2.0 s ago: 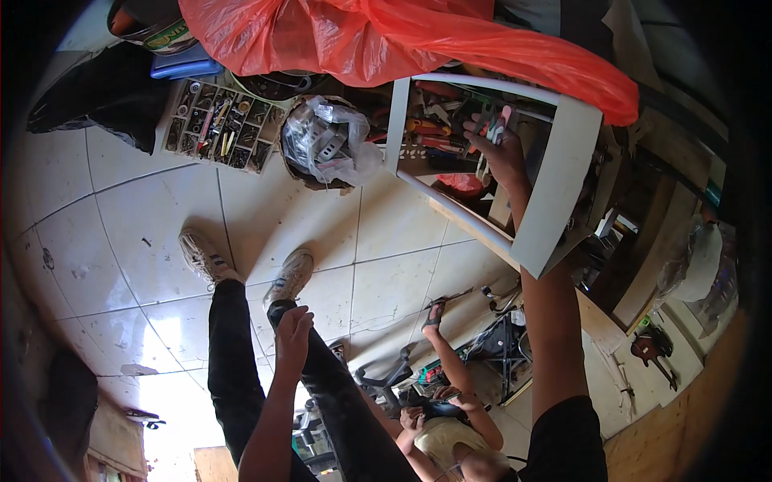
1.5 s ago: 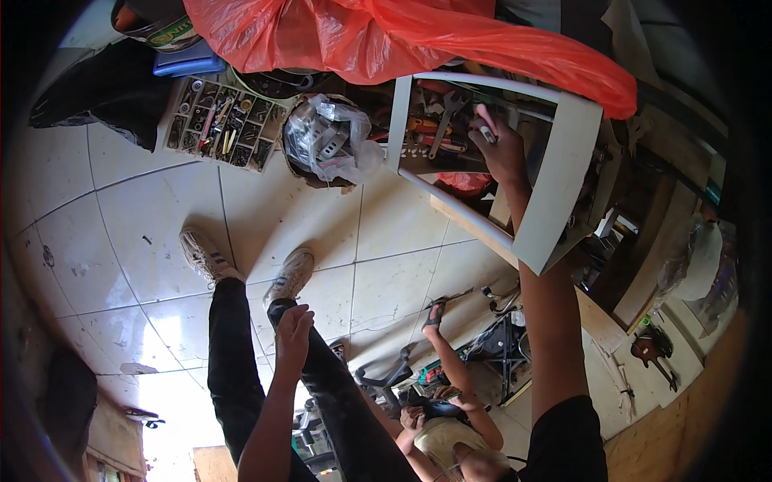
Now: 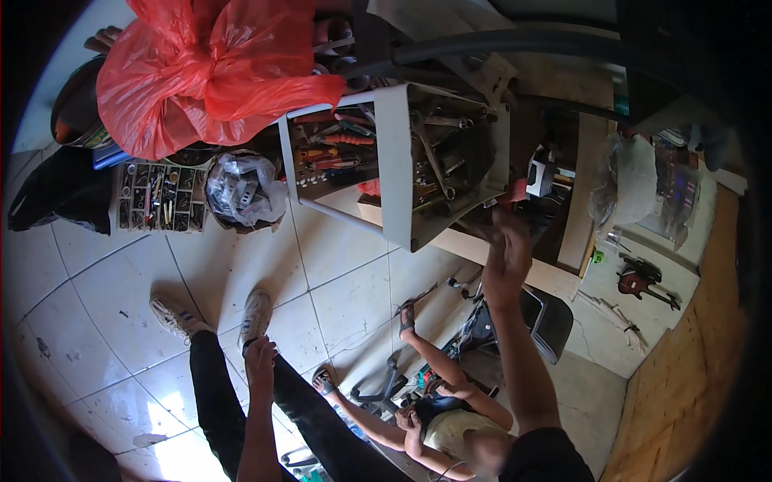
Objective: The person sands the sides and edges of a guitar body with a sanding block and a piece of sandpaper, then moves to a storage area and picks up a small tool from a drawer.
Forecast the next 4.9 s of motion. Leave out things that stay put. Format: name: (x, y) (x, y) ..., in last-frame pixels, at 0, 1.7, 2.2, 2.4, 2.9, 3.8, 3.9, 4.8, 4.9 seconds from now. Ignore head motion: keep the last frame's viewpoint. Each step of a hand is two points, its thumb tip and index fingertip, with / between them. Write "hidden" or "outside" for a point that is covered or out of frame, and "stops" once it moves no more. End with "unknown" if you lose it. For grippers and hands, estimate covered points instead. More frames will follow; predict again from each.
red-handled screwdriver: hidden (331, 180) (330, 184) (339, 178) (332, 180) (312, 186) stops
right hand: (498, 234)/(502, 223) (347, 161)/(350, 143) (356, 184)/(355, 175) (383, 168)/(380, 159) (320, 157)/(315, 142) (350, 163)/(340, 147) (349, 163)/(340, 148) (396, 174)/(398, 160) (385, 181)/(382, 171)

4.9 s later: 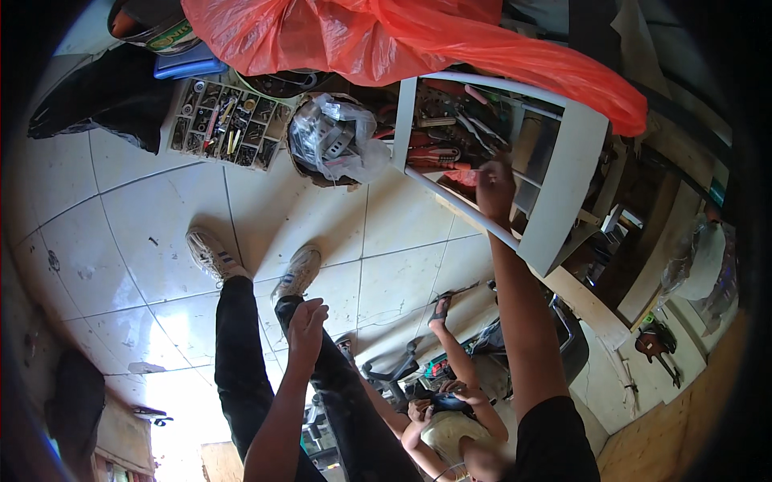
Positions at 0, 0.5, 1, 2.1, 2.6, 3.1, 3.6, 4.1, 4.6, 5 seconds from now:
black-handled screwdriver: hidden (467, 162) (471, 162) (367, 375) (397, 479) outside outside outside (309, 452) hidden
left hand: (323, 309)/(321, 303) (323, 309)/(322, 302) (321, 308)/(320, 301) (335, 335)/(356, 359) (363, 457)/(380, 476) outside outside outside (347, 444)/(296, 439) (260, 245)/(211, 257)
right hand: (483, 174)/(484, 163) (500, 170)/(495, 153) (490, 169)/(492, 161) (389, 394)/(382, 394) outside outside outside outside unknown

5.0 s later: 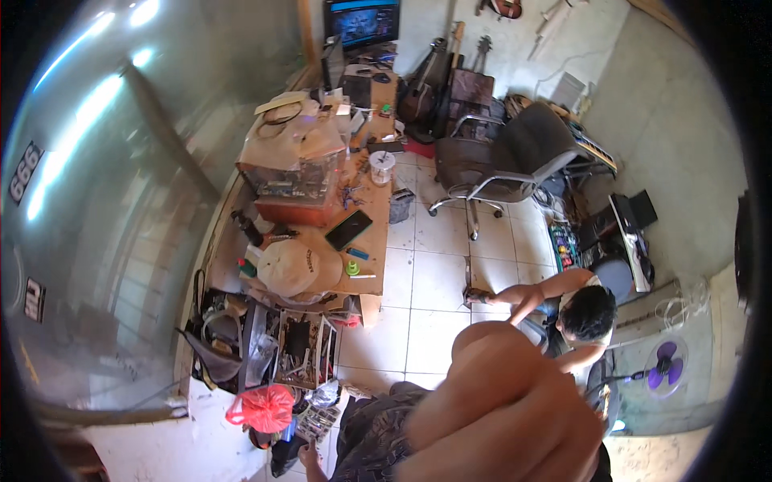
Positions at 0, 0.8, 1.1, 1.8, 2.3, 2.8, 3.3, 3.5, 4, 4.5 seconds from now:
black-handled screwdriver: hidden hidden hidden hidden (358, 456) (378, 446) (383, 434) (388, 423) (382, 393) (344, 358)
left hand: (311, 438)/(312, 447) (337, 323)/(332, 330) (341, 342)/(337, 349) (347, 375)/(348, 380) (351, 440)/(353, 443) (370, 437)/(373, 441) (380, 432)/(374, 425) (386, 426)/(379, 419) (389, 399)/(388, 402) (391, 414)/(392, 415)
right hand: (344, 477)/(337, 477) (387, 292)/(380, 290) (395, 287)/(387, 285) (394, 288)/(388, 286) (392, 304)/(386, 302) (399, 365)/(393, 359) (385, 420)/(383, 411) (377, 416)/(384, 416) (380, 391)/(382, 395) (341, 350)/(343, 354)

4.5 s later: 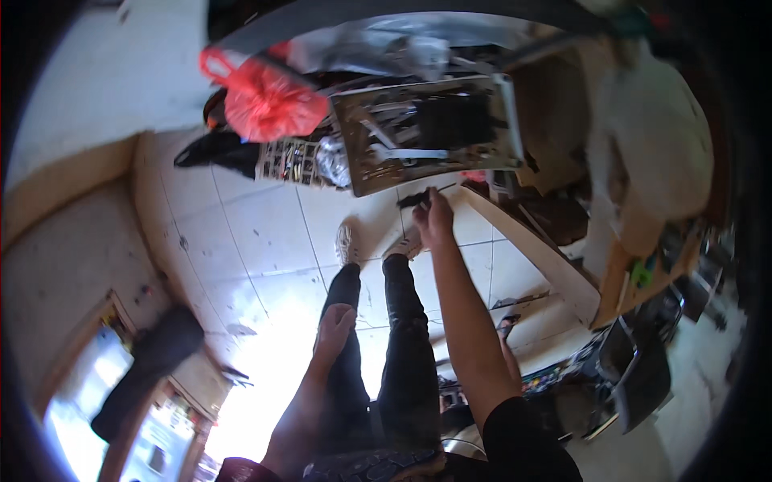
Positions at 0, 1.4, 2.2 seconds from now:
pink-handled pliers: hidden (423, 101) (421, 129)
black-handled screwdriver: (421, 198) (427, 123) hidden
left hand: (352, 311)/(350, 307) (368, 274)/(373, 275) (373, 269)/(378, 269)
right hand: (434, 190)/(429, 194) (438, 130)/(437, 119) (420, 130)/(409, 123)

